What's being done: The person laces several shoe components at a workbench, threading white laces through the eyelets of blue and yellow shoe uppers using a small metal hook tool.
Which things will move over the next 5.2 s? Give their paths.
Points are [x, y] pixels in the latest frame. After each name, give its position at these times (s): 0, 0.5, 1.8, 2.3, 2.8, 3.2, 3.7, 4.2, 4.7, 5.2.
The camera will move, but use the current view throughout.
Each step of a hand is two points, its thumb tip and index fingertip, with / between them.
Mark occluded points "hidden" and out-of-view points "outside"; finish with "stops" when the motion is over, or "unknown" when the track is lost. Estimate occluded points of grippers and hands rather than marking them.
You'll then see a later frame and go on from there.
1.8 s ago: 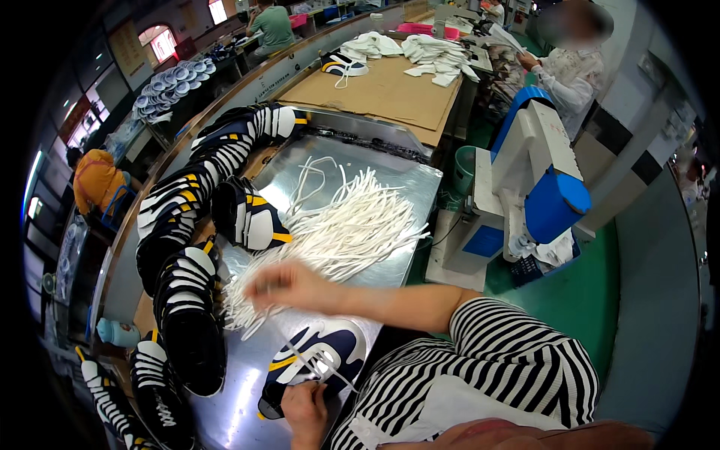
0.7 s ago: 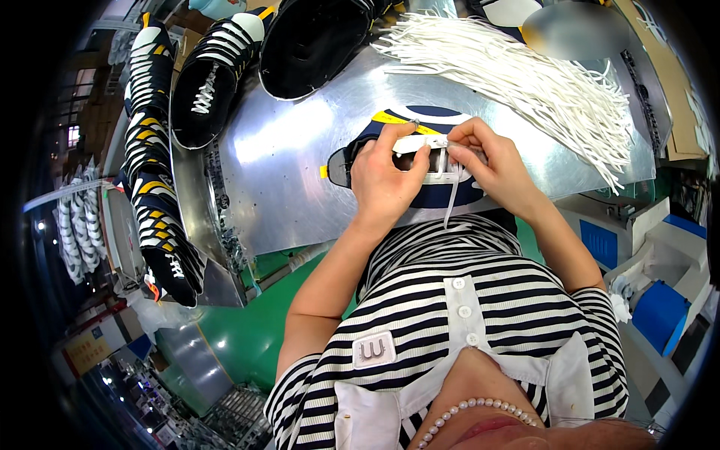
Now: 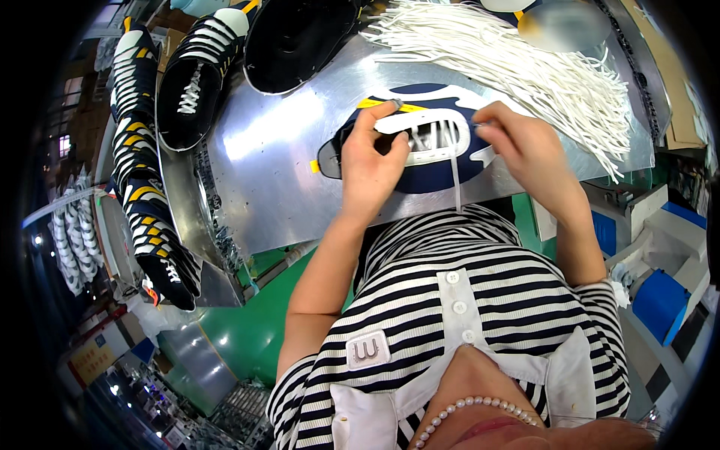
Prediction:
blue and yellow shoe upper: [411, 141] [423, 127] [419, 120] [418, 118] [422, 121] [424, 128] [418, 146] [435, 145] [425, 145] [420, 144]
white shoelace: [441, 138] [447, 124] [450, 112] [458, 111] [452, 115] [460, 149] [445, 175] [479, 148] [449, 151] [449, 158]
small metal hook tool: [484, 124] [495, 102] [478, 103] [491, 114] [472, 147] [493, 161] [451, 139] [464, 127] [481, 112] [467, 130]
left hand: [410, 138]/[397, 111] [413, 155]/[391, 119] [427, 134]/[423, 120] [448, 139]/[429, 126] [450, 148]/[432, 135] [443, 160]/[435, 151] [437, 171]/[436, 166] [448, 177]/[447, 151] [420, 123]/[411, 110] [435, 142]/[409, 108]
right hand: [473, 131]/[474, 122] [475, 110]/[476, 104] [460, 109]/[457, 96] [480, 123]/[483, 110] [469, 150]/[474, 150] [491, 159]/[492, 150] [447, 152]/[443, 138] [534, 76]/[524, 63] [458, 130]/[456, 120] [446, 146]/[440, 132]

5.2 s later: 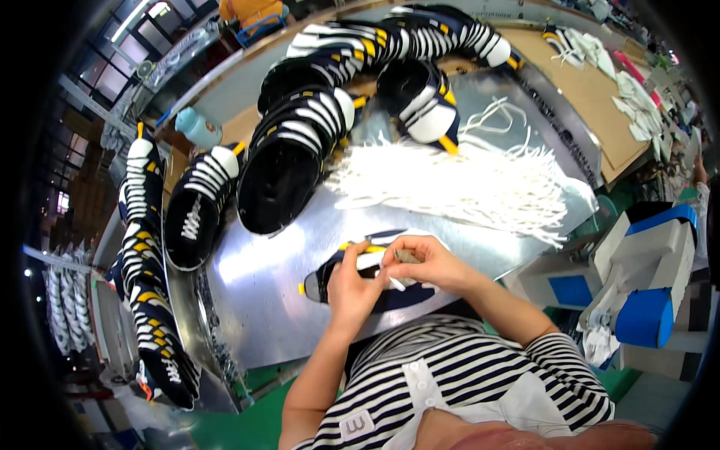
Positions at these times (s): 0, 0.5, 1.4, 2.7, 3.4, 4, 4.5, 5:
white shoelace: [396, 281] [394, 270] [384, 273] [379, 267] [379, 263] [384, 255] [379, 259] [394, 274]
small metal hook tool: [406, 256] [403, 238] hidden [395, 314] [408, 254] [403, 279] [393, 276] [405, 236]
left hand: [388, 268]/[365, 245] [389, 259]/[364, 246] [380, 265]/[370, 245] [363, 244]/[352, 230] [374, 284]/[365, 273] [381, 282]/[367, 270] [384, 291]/[377, 279] [378, 311]/[372, 303]
right hand: [392, 273]/[387, 263] [387, 248]/[386, 240] [388, 262]/[389, 255] [392, 310]/[381, 303] [384, 261]/[386, 260] [401, 282]/[407, 279] [387, 279]/[396, 277] [399, 245]/[400, 236]

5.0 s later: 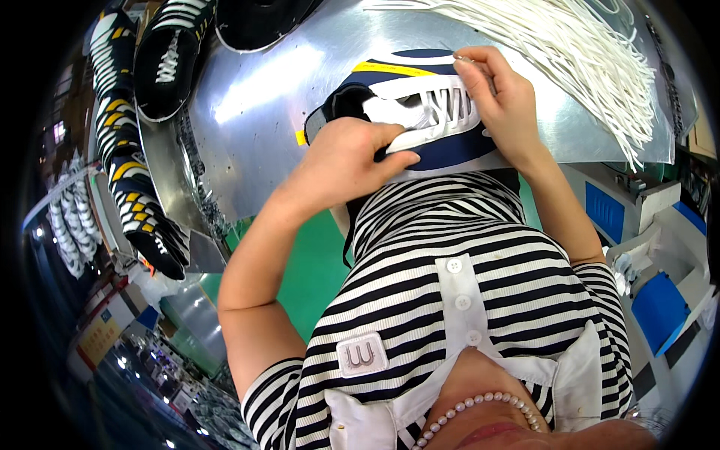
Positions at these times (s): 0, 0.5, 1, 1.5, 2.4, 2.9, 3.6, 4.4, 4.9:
blue and yellow shoe upper: [407, 112] [418, 111] [407, 117] [410, 117] [235, 136] [184, 75] [166, 69] stops
white shoelace: [441, 108] [441, 107] [429, 108] [432, 109] [221, 79] [179, 84] [165, 72] stops
small metal hook tool: [467, 61] [464, 64] [447, 132] [451, 129] hidden hidden hidden outside hidden
small stack of shoe uppers: outside outside outside outside outside hidden [233, 70] outside outside
blue and yellow shoe upper: hidden hidden hidden hidden hidden hidden [239, 84] [257, 16] [362, 106]
left hand: [407, 155]/[399, 143] [399, 132]/[416, 128] [403, 110]/[382, 105] [404, 100]/[390, 76] [234, 148]/[231, 119] [217, 36]/[195, 41] [327, 45]/[265, 26] outside [256, 117]/[280, 91]
right hand: [456, 69]/[458, 59] [452, 74]/[451, 62] [452, 137]/[445, 128] [456, 133]/[449, 125] [468, 22]/[459, 11] outside [285, 7]/[281, 2] outside unknown

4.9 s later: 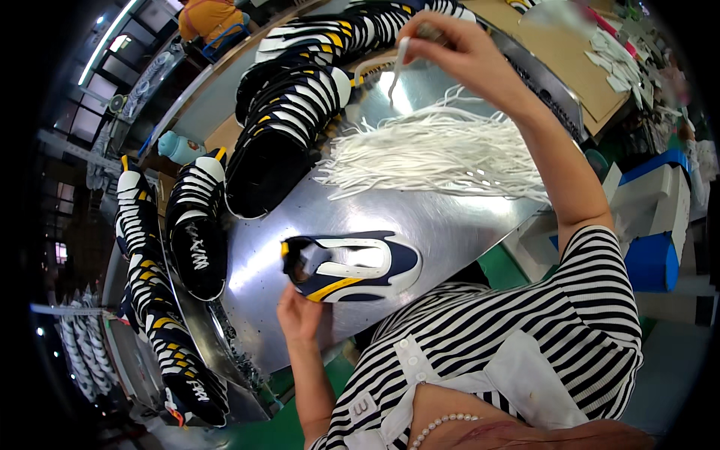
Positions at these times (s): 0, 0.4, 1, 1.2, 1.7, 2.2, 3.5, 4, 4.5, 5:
small metal hook tool: [431, 34] [458, 89] [488, 177] [468, 205] [468, 184] [418, 227] [396, 240] [387, 233] [390, 203] [392, 177]
blue and yellow shoe upper: [353, 267] [384, 268] [364, 260] [364, 260] [364, 260] [356, 262] [338, 244] [342, 248] [340, 253] [338, 240]
white shoelace: [396, 73] [329, 217] [433, 225] [389, 234] [444, 228] [405, 254] [378, 242] [372, 251] [372, 249] [387, 249]
left hand: [284, 285]/[296, 265] [349, 251]/[339, 218] [407, 264]/[407, 263] [372, 253]/[374, 261] [429, 275]/[428, 270] [362, 260]/[350, 261] [359, 237]/[363, 229] [359, 237]/[361, 230] [357, 247]/[360, 238] [361, 258]/[356, 244]
right hand: [408, 49]/[405, 46] [350, 242]/[330, 214] [468, 192]/[446, 184] [440, 212]/[426, 218] [450, 186]/[435, 186] [402, 234]/[396, 234] [379, 246]/[379, 246] [383, 240]/[384, 231] [373, 236]/[373, 225] [370, 192]/[373, 179]

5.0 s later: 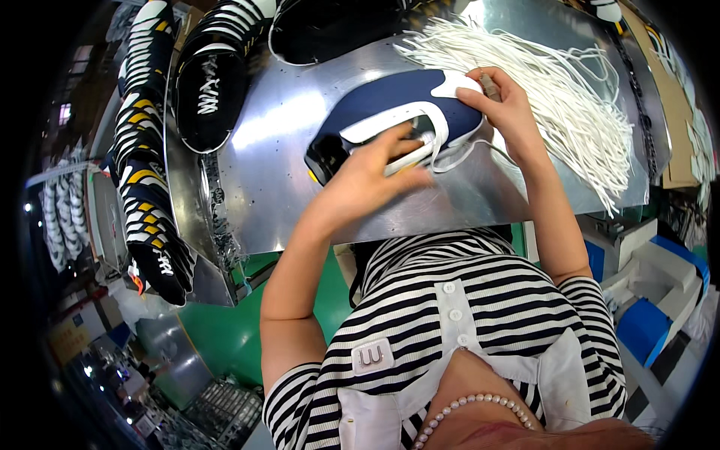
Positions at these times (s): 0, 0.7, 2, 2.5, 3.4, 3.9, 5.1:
small metal hook tool: [489, 87] [496, 225] [458, 165] [467, 146] [482, 112] [484, 124] [515, 111]
blue and yellow shoe upper: [396, 126] [304, 47] [401, 148] [405, 151] [395, 151] [399, 148] [439, 132]
white shoelace: [452, 161] [400, 117] [435, 149] [427, 126] [437, 193] [438, 192] [489, 145]
left hand: [418, 158]/[413, 139] [307, 86]/[296, 72] [431, 144]/[416, 149] [431, 165]/[432, 152] [427, 160]/[423, 163] [397, 147]/[392, 143] [431, 140]/[430, 133]
right hand: [459, 89]/[464, 78] [489, 233]/[494, 226] [457, 168]/[459, 167] [442, 165]/[447, 148] [450, 127]/[471, 103] [454, 129]/[469, 116] [492, 113]/[509, 101]

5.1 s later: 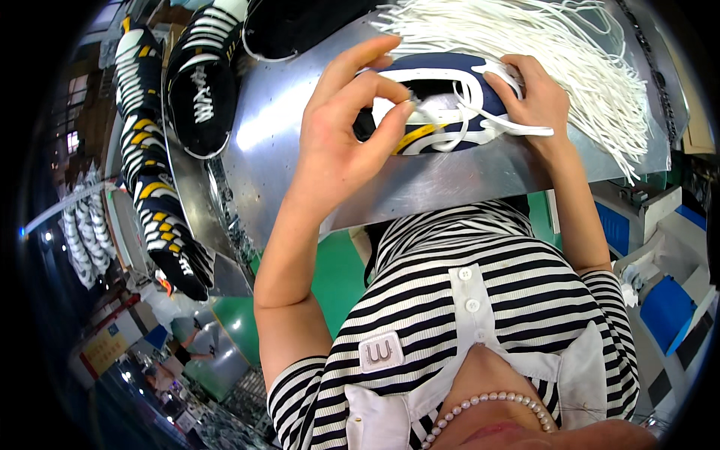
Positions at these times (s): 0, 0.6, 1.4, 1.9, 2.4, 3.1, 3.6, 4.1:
small metal hook tool: [512, 73] [511, 98] [473, 119] [464, 103] [457, 85] [463, 61] [469, 160] [452, 144]
blue and yellow shoe upper: [433, 103] [441, 108] [418, 125] [422, 130] [422, 129] [420, 127] [429, 126] [426, 128]
white shoelace: [472, 112] [480, 129] [455, 149] [460, 155] [464, 146] [453, 142] [450, 131] [447, 124]
left hand: [406, 114]/[404, 107] [456, 99]/[450, 90] [439, 115]/[431, 107] [441, 127]/[441, 119] [446, 129]/[441, 111] [411, 175]/[405, 161] [436, 147]/[420, 133] [445, 157]/[435, 146]
right hand: [485, 78]/[505, 63] [479, 101]/[470, 94] [460, 123]/[467, 102] [462, 126]/[467, 121] [456, 90]/[451, 79] [460, 72]/[461, 57] [473, 167]/[475, 150] [450, 146]/[457, 139]

